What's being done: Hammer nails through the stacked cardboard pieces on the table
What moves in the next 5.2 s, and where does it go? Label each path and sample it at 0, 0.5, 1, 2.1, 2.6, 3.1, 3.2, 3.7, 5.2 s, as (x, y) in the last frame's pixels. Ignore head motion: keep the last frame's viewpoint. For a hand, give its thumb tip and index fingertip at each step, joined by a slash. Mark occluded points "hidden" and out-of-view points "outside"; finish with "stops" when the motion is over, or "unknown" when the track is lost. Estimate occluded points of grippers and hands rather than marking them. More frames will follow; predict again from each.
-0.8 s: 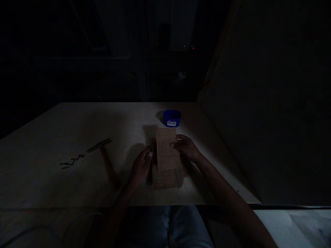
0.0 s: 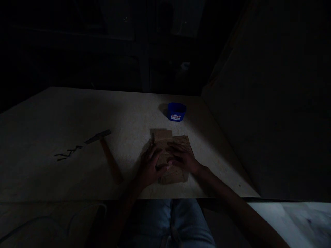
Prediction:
large torn cardboard piece: (157, 158) (158, 157) (155, 151) stops
wooden-handled hammer: (109, 154) (109, 154) (109, 154) (106, 153) (128, 151) (203, 179) (207, 181) (208, 181) (190, 167)
small dark nail: hidden hidden hidden hidden hidden (50, 164) (68, 159) (171, 156) (175, 156)
left hand: (167, 167)/(164, 150) (167, 170)/(165, 151) (138, 154)/(136, 146) (90, 165)/(92, 163) (62, 164)/(62, 158) (59, 162)/(66, 162) (72, 156)/(77, 155) (172, 160)/(168, 156) (173, 156)/(173, 155)
right hand: (169, 163)/(165, 151) (172, 161)/(168, 153) (189, 151)/(185, 150) (93, 151)/(98, 148) (108, 151)/(110, 141) (200, 171)/(191, 164) (202, 173)/(193, 168) (205, 176)/(195, 168) (181, 164)/(184, 159)

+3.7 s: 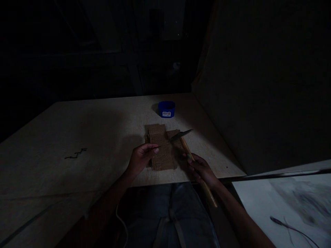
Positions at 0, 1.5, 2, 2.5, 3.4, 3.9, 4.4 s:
wooden-handled hammer: (194, 165) (181, 156) (182, 158) (182, 158) (201, 166) (192, 169) (194, 174)
small dark nail: (158, 147) (166, 148) stops
left hand: (159, 150)/(158, 147) (164, 148)/(164, 148) (165, 146)/(165, 146) (166, 148)/(168, 147) (167, 150)/(167, 147) (167, 151)/(165, 146) (167, 151)/(164, 143)
right hand: (188, 160)/(183, 156) (171, 154)/(175, 149) (172, 154)/(176, 149) (173, 153)/(177, 149) (193, 159)/(188, 162) (183, 160)/(180, 165) (183, 165)/(179, 166)

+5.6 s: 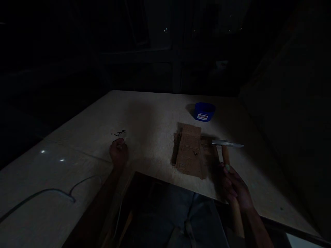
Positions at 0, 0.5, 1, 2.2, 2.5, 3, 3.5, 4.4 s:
wooden-handled hammer: (231, 185) (230, 181) (230, 183) (229, 179) (228, 179) (228, 179) (227, 179) (217, 189)
small dark nail: hidden (109, 137) (115, 135) (194, 152) stops
left hand: (123, 144)/(122, 140) (114, 138)/(116, 136) (117, 134)/(119, 135) (193, 153)/(196, 153) (192, 153)/(196, 151) (193, 153)/(197, 155) (193, 154)/(196, 151) (192, 156)/(195, 147)
right hand: (223, 168)/(219, 165) (222, 170)/(219, 167) (222, 169)/(219, 165) (223, 166)/(220, 163) (222, 166)/(219, 163) (222, 165)/(219, 162) (220, 165)/(218, 163) (207, 180)/(203, 174)

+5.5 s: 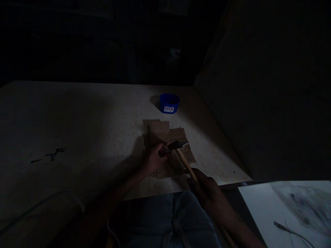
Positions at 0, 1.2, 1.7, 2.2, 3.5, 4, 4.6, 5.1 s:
wooden-handled hammer: (199, 186) (181, 177) (182, 178) (186, 178) (192, 183) (192, 184) (187, 182) (186, 181)
right hand: (188, 180)/(181, 171) (177, 171)/(175, 163) (178, 169)/(176, 165) (182, 169)/(182, 168) (187, 173)/(186, 172) (188, 172)/(187, 171) (183, 171)/(181, 169) (182, 169)/(181, 169)

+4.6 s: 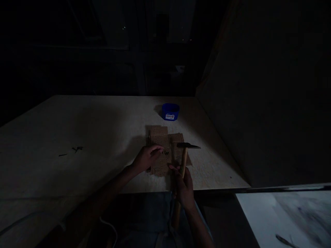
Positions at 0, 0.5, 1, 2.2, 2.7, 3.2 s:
wooden-handled hammer: (180, 180) (180, 180) (180, 180) (185, 188) (183, 188) (183, 184)
right hand: (177, 170)/(177, 170) (177, 169)/(177, 169) (177, 168)/(178, 169) (180, 174)/(177, 173) (176, 177)/(173, 181) (175, 175)/(173, 178)

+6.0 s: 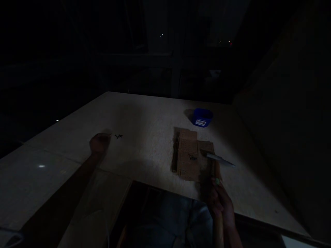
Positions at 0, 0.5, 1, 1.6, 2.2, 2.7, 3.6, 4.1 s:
small dark nail: hidden (178, 144) (195, 152) (195, 152) (192, 152) stops

